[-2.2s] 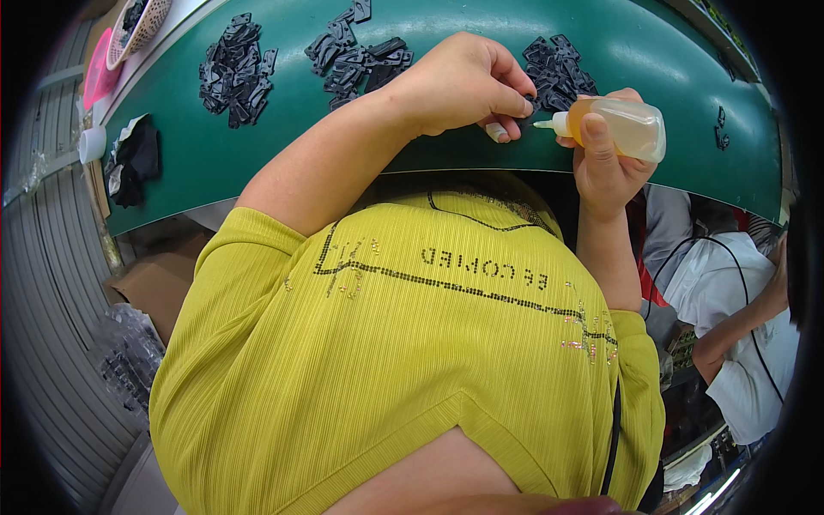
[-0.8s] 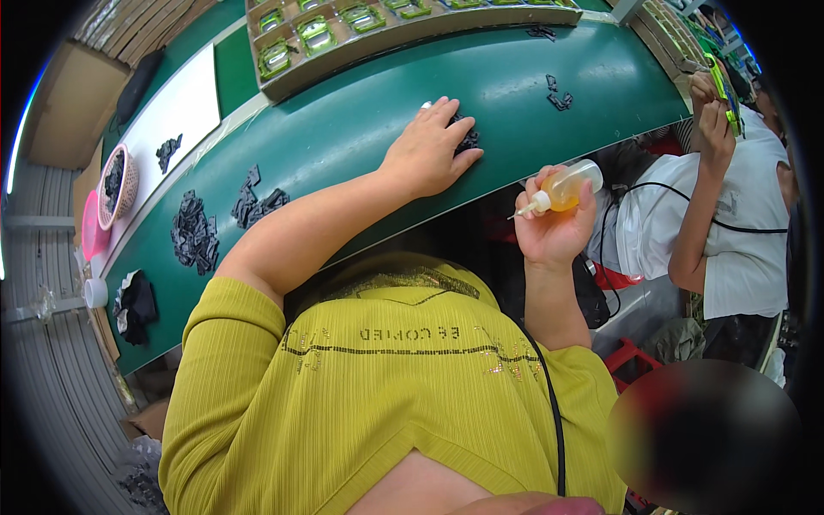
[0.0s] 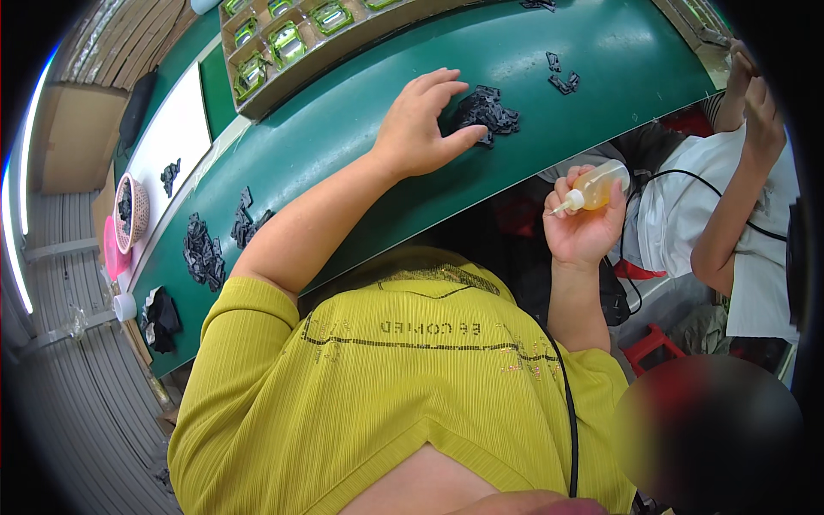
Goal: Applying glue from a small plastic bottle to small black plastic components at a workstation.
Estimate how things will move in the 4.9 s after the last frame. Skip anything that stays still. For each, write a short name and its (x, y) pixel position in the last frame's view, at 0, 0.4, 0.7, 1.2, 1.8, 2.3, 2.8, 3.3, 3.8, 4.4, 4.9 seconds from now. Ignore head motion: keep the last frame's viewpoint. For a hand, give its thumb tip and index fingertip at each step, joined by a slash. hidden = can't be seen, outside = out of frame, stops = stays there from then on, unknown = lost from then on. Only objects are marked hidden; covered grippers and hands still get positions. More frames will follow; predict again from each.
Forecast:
small plastic glue bottle: (597, 187) (585, 181) (584, 175) (614, 180) (546, 158) (414, 152) (282, 106) (304, 70) (278, 109) (261, 131) (260, 130)
small pile of black plastic parts: (484, 115) (488, 111) (493, 117) (562, 77) (553, 80) stops
large pile of black plastic parts: (249, 221) (249, 221) (249, 221) (249, 221) (249, 221) (249, 221) (281, 238) (267, 241) stops
small black plastic part: hidden hidden hidden hidden hidden (224, 214) (224, 214) (225, 210) (252, 174) (262, 174) (261, 174)
left hand: (478, 132)/(461, 82) (502, 133)/(486, 81) (504, 159)/(503, 88) (583, 92)/(551, 38) (214, 231)/(192, 220) (226, 220)/(204, 202) (303, 230)/(277, 184) (228, 215)/(221, 210) (254, 172)/(260, 161) (262, 176)/(267, 165) (262, 175)/(268, 165)
right hand: (623, 185)/(591, 170) (606, 176)/(579, 167) (609, 169)/(575, 161) (640, 179)/(606, 167) (569, 147)/(527, 140) (424, 131)/(396, 141) (275, 83)/(268, 100) (298, 54)/(294, 58) (271, 110)/(268, 102) (253, 136)/(254, 129) unknown

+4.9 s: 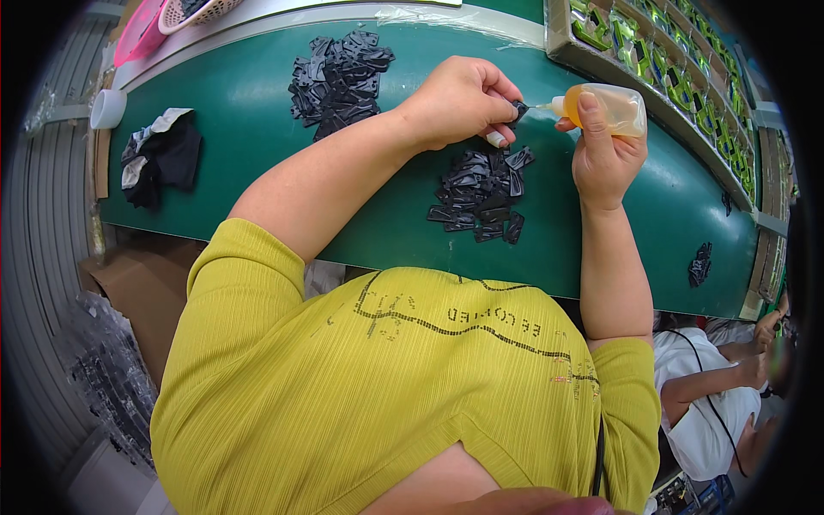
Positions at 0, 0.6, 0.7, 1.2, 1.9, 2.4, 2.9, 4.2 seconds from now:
small plastic glue bottle: (607, 112) (611, 114) (605, 115) (594, 115) (645, 112) (655, 116) (640, 114) (616, 114)
small black plastic part: (518, 111) (516, 113) (516, 113) (517, 115) (526, 106) (576, 133) stops
small black plastic part: hidden hidden hidden hidden hidden hidden (428, 33) (517, 123)
left hand: (517, 111)/(516, 101) (515, 110)/(514, 102) (516, 109)/(515, 102) (520, 112)/(515, 104) (531, 108)/(530, 99) (409, 57)/(390, 43) (426, 49)/(421, 40) (519, 114)/(516, 110)

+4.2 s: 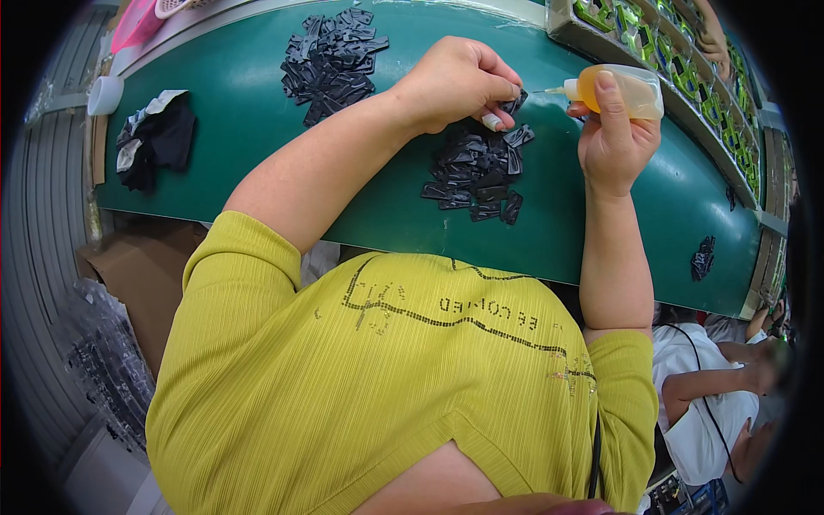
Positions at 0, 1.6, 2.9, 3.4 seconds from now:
small plastic glue bottle: (618, 93) (668, 104) (671, 135) (670, 147)
small black plastic part: (516, 100) (564, 102) stops
left hand: (518, 92)/(516, 88) (553, 86)/(547, 34) unknown
right hand: (603, 82)/(600, 70) (667, 93)/(657, 83) (679, 128)/(669, 118) (682, 140)/(667, 133)

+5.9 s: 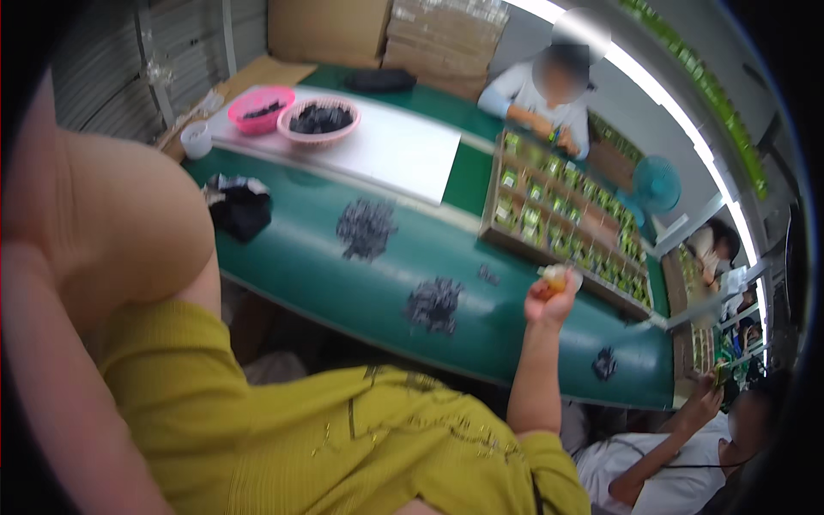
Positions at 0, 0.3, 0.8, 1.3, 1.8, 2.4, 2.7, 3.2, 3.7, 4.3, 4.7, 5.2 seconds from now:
small plastic glue bottle: (558, 279) (557, 267) (543, 263) (541, 262) (534, 263) (512, 265) (510, 264) (508, 263) (508, 265) (501, 269) (544, 254) (549, 266)
small black plastic part: hidden hidden hidden hidden (445, 248) (462, 271) (462, 271) (463, 272) (461, 272) (461, 274) (463, 267) (465, 259)
right hand: (569, 266)/(560, 267) (566, 257)/(557, 257) (550, 255)/(541, 256) (544, 255)/(536, 256) (538, 257)/(531, 256) (505, 262)/(506, 258) (501, 260)/(504, 256) (500, 259)/(501, 257) (502, 262)/(502, 259) (490, 268)/(493, 263) (543, 250)/(537, 247) (551, 258)/(546, 258)

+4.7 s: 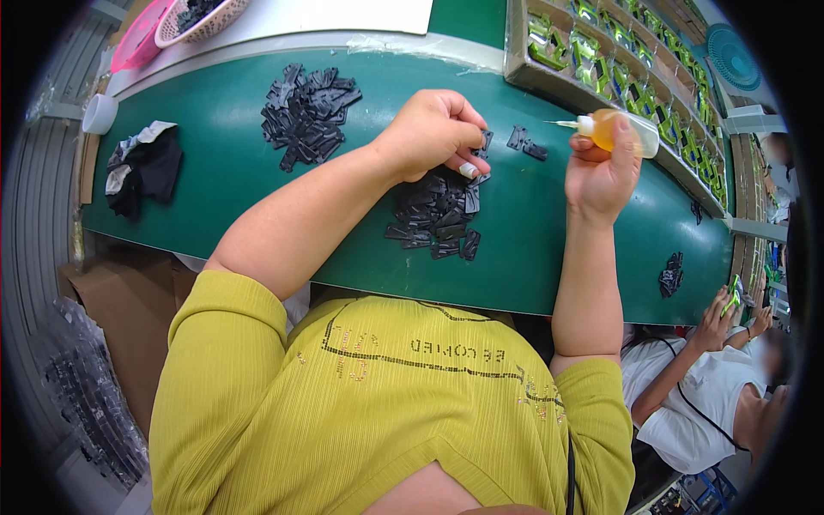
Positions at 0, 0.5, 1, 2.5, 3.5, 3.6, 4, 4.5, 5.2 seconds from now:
small black plastic part: (485, 143) (490, 123) (493, 120) (520, 137) (528, 141) stops
small black plastic part: hidden hidden hidden hidden hidden hidden (339, 94) (339, 65) (348, 68)
left hand: (488, 138)/(482, 130) (483, 120)/(481, 112) (487, 118)/(485, 111) (511, 128)/(504, 117) (349, 114)/(330, 80) (342, 110)/(329, 87) (335, 99)/(331, 93) (335, 73)/(325, 74) (344, 73)/(343, 69)

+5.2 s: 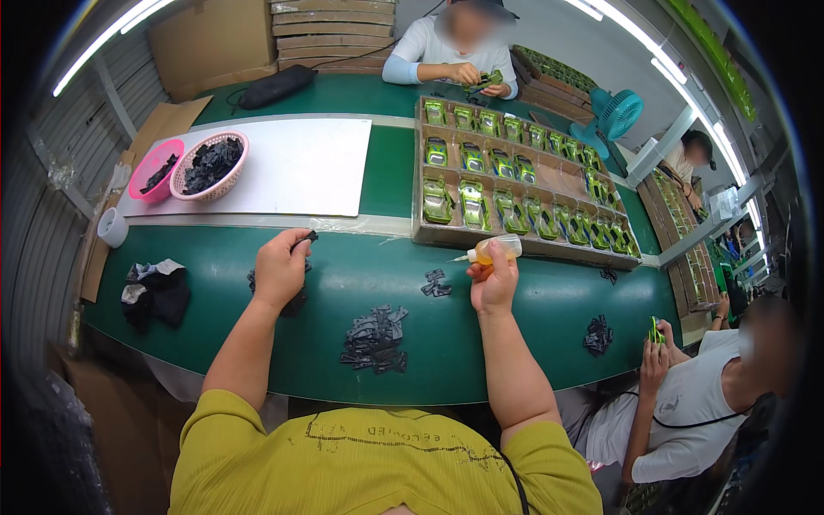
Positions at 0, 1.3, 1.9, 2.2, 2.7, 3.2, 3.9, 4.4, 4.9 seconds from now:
small plastic glue bottle: (497, 250) (483, 245) (490, 251) (482, 253) (480, 257) (474, 256) (468, 260) (465, 262) (472, 261)
small black plastic part: (309, 238) (394, 259) (394, 255) (406, 261) (413, 263) (419, 269) (418, 276) stops
left hand: (306, 242)/(305, 238) (390, 254)/(393, 253) (390, 259)/(384, 251) (401, 265)/(407, 253) (407, 268)/(418, 248) (416, 271)/(419, 262) stops
right hand: (496, 243)/(492, 240) (481, 236)/(476, 237) (485, 244)/(484, 245) (482, 246)/(480, 245) (481, 250)/(476, 250) (468, 252)/(466, 248) (456, 256)/(459, 251) (453, 257)/(457, 252) (465, 257)/(464, 251)

